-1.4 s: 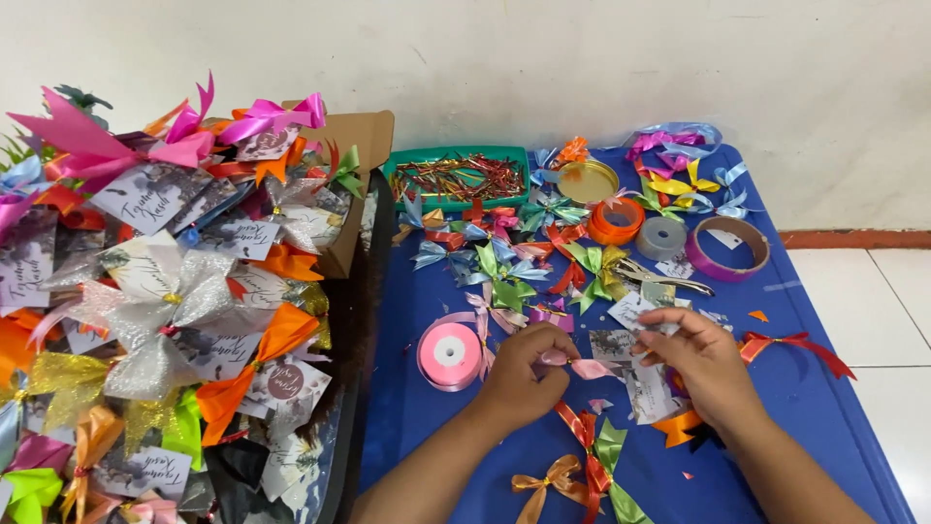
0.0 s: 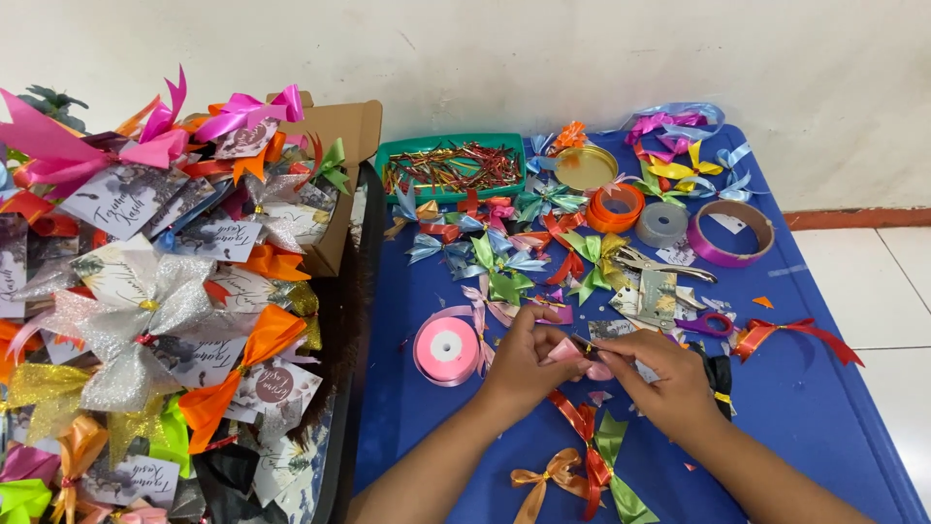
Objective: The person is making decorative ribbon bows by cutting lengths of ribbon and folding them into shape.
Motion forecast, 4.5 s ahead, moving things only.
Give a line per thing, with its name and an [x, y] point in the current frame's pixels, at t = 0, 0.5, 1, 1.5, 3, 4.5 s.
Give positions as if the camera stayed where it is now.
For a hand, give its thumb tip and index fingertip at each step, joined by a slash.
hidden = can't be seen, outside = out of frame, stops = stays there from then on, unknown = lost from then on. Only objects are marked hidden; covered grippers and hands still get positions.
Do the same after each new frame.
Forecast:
small printed paper tag: [583, 345] [594, 349] hidden hidden [585, 388] [572, 381]
left hand: [582, 366]/[559, 320] [574, 352]/[561, 322] [570, 345]/[562, 328] [591, 367]/[580, 329] [586, 363]/[582, 356] [581, 356]/[574, 332]

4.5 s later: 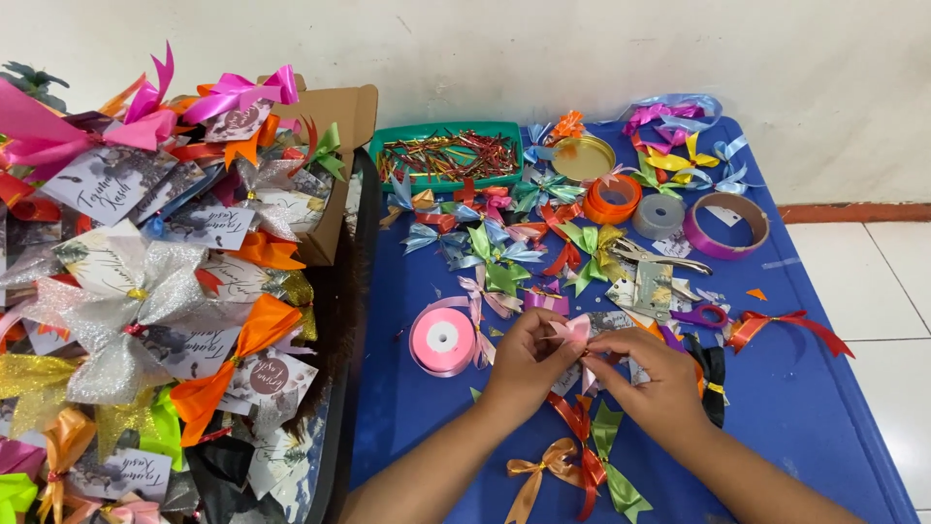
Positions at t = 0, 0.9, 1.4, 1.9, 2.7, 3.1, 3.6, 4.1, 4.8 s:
small printed paper tag: [567, 376] [567, 369] [563, 371] [567, 372] [558, 358] [554, 351] [556, 351] [558, 356] [570, 366]
right hand: [592, 370]/[594, 349] [599, 361]/[599, 342] [593, 370]/[588, 350] [597, 365]/[595, 349] [599, 350]/[603, 349] stops

